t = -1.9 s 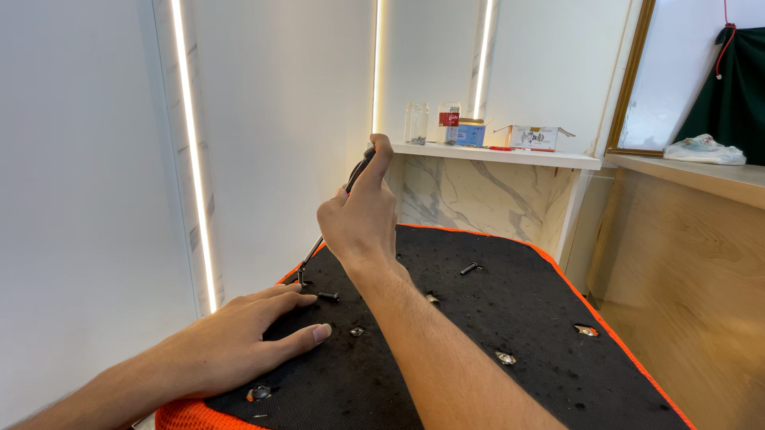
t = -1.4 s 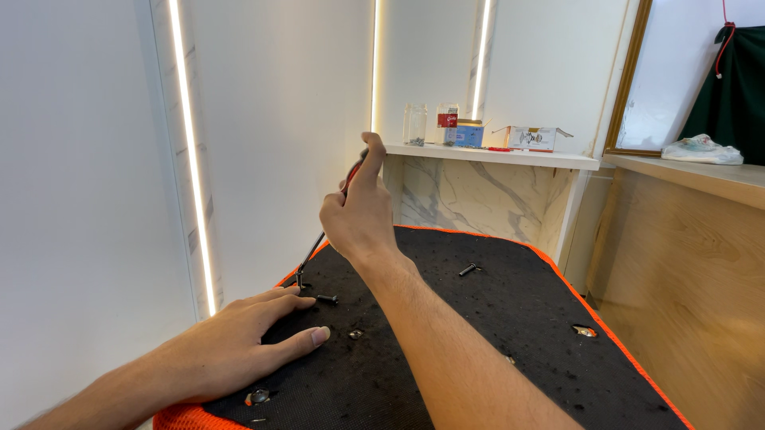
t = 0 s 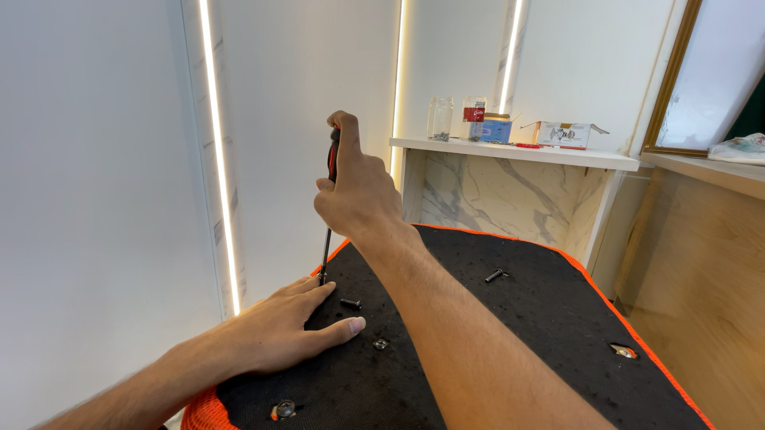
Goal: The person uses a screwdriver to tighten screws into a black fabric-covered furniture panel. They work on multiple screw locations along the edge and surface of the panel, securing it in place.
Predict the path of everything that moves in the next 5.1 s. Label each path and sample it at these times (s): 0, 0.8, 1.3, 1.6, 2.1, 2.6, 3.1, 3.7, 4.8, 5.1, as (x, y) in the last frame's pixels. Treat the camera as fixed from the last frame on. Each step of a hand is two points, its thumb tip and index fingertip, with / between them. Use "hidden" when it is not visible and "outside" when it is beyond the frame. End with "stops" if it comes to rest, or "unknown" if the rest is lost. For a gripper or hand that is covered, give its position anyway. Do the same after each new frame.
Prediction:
red and black screwdriver: (331, 176) (332, 185) (329, 188) (334, 187) (333, 187) (328, 180) (311, 175) (329, 189) (358, 210) (356, 210)
left hand: (354, 324)/(322, 285) (350, 327)/(317, 292) (340, 333)/(316, 297) (340, 328)/(312, 294) (341, 326)/(312, 288) (329, 285)/(316, 267) (333, 280)/(333, 275) (330, 289)/(324, 281) stops
right hand: (328, 188)/(340, 126) (327, 196)/(345, 132) (312, 188)/(341, 123) (327, 194)/(346, 128) (320, 183)/(344, 123) (320, 185)/(334, 117) (300, 180)/(299, 125) (320, 184)/(332, 150) (387, 165)/(348, 176) (378, 181)/(358, 186)

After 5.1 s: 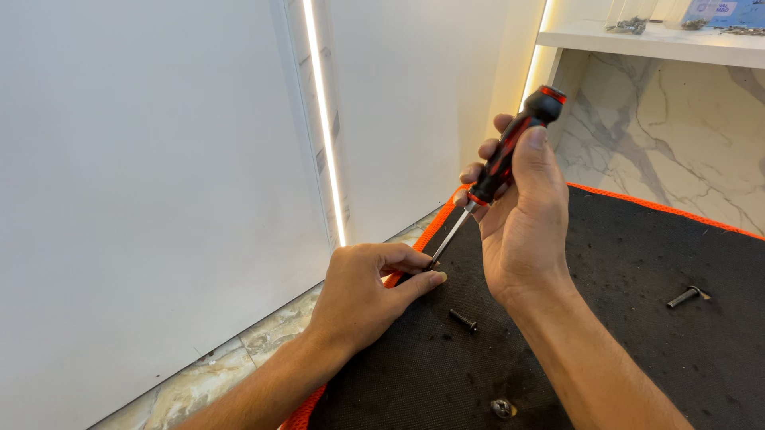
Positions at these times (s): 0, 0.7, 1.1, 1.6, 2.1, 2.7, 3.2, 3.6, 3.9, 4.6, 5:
red and black screwdriver: (491, 178) (464, 178) (451, 180) (455, 183) (452, 178) (458, 175) (457, 172) (462, 171) (459, 173) (450, 179) (451, 177)
left hand: (438, 277)/(434, 264) (438, 280)/(439, 266) (440, 287)/(437, 270) (440, 288)/(433, 272) (443, 286)/(435, 273) (465, 331)/(419, 260) (451, 402)/(423, 310) (453, 404)/(421, 307) stops
right hand: (542, 136)/(500, 133) (513, 115)/(449, 121) (483, 115)/(442, 131) (467, 115)/(452, 144) (492, 106)/(429, 123) (502, 89)/(443, 115) (486, 105)/(448, 128) (484, 106)/(464, 133) (491, 106)/(451, 129) (485, 107)/(434, 126) (483, 104)/(444, 124)

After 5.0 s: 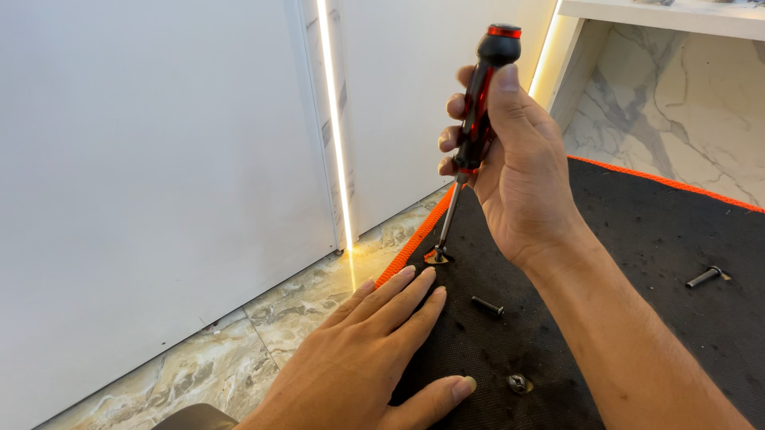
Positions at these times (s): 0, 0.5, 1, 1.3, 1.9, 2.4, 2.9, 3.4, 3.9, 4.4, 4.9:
red and black screwdriver: (470, 148) (485, 152) (484, 150) (484, 153) (476, 155) (486, 155) (477, 152) (477, 152) (490, 155) (477, 153) (485, 154)
right hand: (515, 63)/(463, 89) (520, 70)/(485, 96) (547, 71)/(471, 81) (542, 68)/(470, 82) (482, 95)/(475, 99) (524, 68)/(470, 89) (537, 66)/(440, 92) (508, 86)/(471, 100) (576, 58)/(474, 76) (524, 84)/(475, 96) (557, 62)/(468, 73)

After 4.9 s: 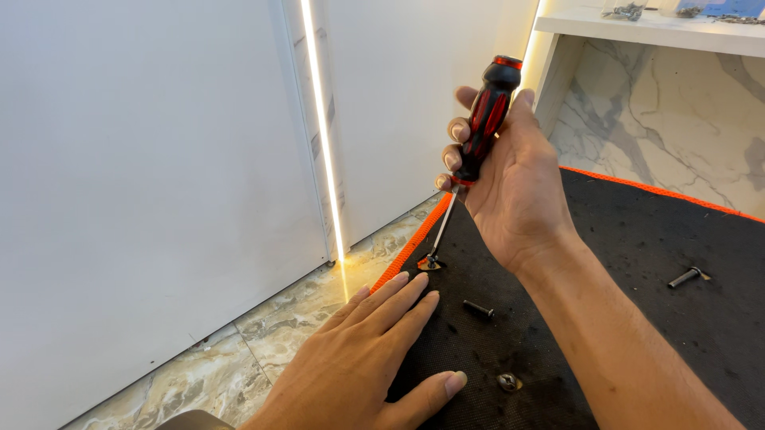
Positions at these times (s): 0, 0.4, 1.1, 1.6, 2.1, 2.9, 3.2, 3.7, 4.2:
red and black screwdriver: (470, 162) (470, 165) (467, 162) (474, 165) (465, 164) (478, 163) (466, 165) (486, 167) (479, 164)
right hand: (529, 78)/(451, 89) (519, 79)/(454, 102) (505, 95)/(462, 105) (539, 94)/(469, 118) (514, 94)/(454, 112) (512, 88)/(482, 109) (505, 91)/(462, 104) (514, 100)/(486, 116) (533, 103)/(478, 108)

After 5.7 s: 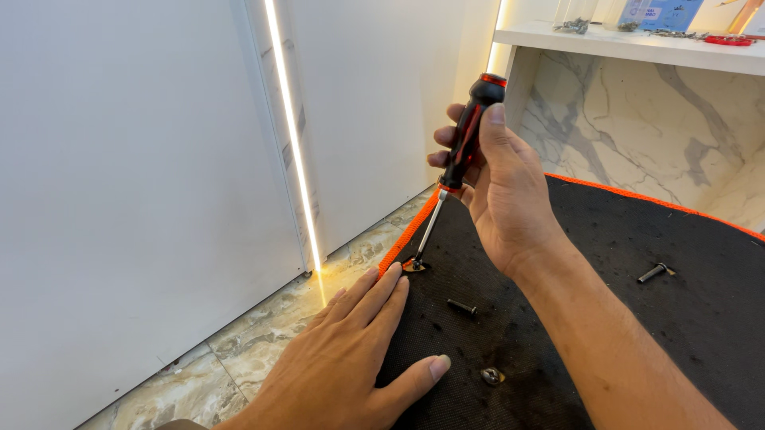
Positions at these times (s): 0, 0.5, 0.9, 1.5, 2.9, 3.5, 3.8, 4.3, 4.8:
left hand: (435, 366)/(392, 280) (438, 340)/(405, 270) (430, 337)/(414, 273) (426, 336)/(418, 282) (439, 344)/(400, 262) stops
right hand: (497, 106)/(451, 117) (489, 104)/(463, 118) (487, 104)/(456, 119) (485, 109)/(449, 119) (519, 96)/(464, 107) (499, 107)/(466, 119) (487, 104)/(467, 122) (499, 112)/(449, 113) (478, 106)/(450, 114)

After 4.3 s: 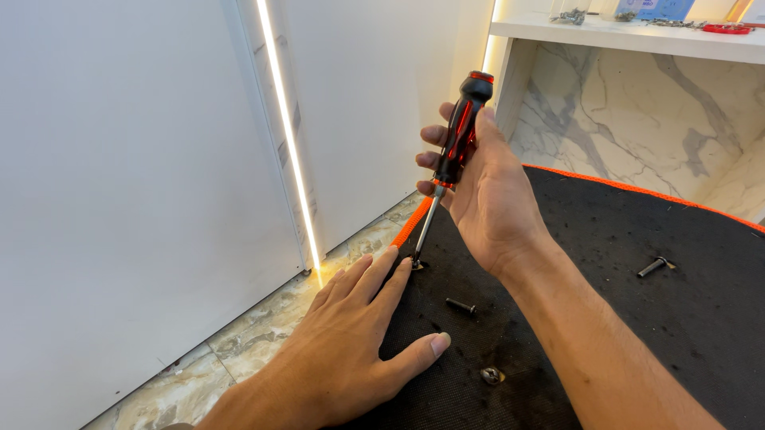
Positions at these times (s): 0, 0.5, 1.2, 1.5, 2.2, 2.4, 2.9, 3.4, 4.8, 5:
red and black screwdriver: (448, 168) (446, 170) (448, 172) (452, 171) (456, 171) (449, 173) (458, 174) (442, 173) (470, 181) (456, 175)
right hand: (489, 110)/(439, 111) (467, 104)/(440, 112) (475, 102)/(436, 114) (484, 99)/(438, 111) (508, 90)/(438, 112) (470, 103)/(452, 118) (502, 97)/(435, 117) (466, 108)/(426, 120) (486, 124)/(474, 129) (485, 123)/(453, 125)

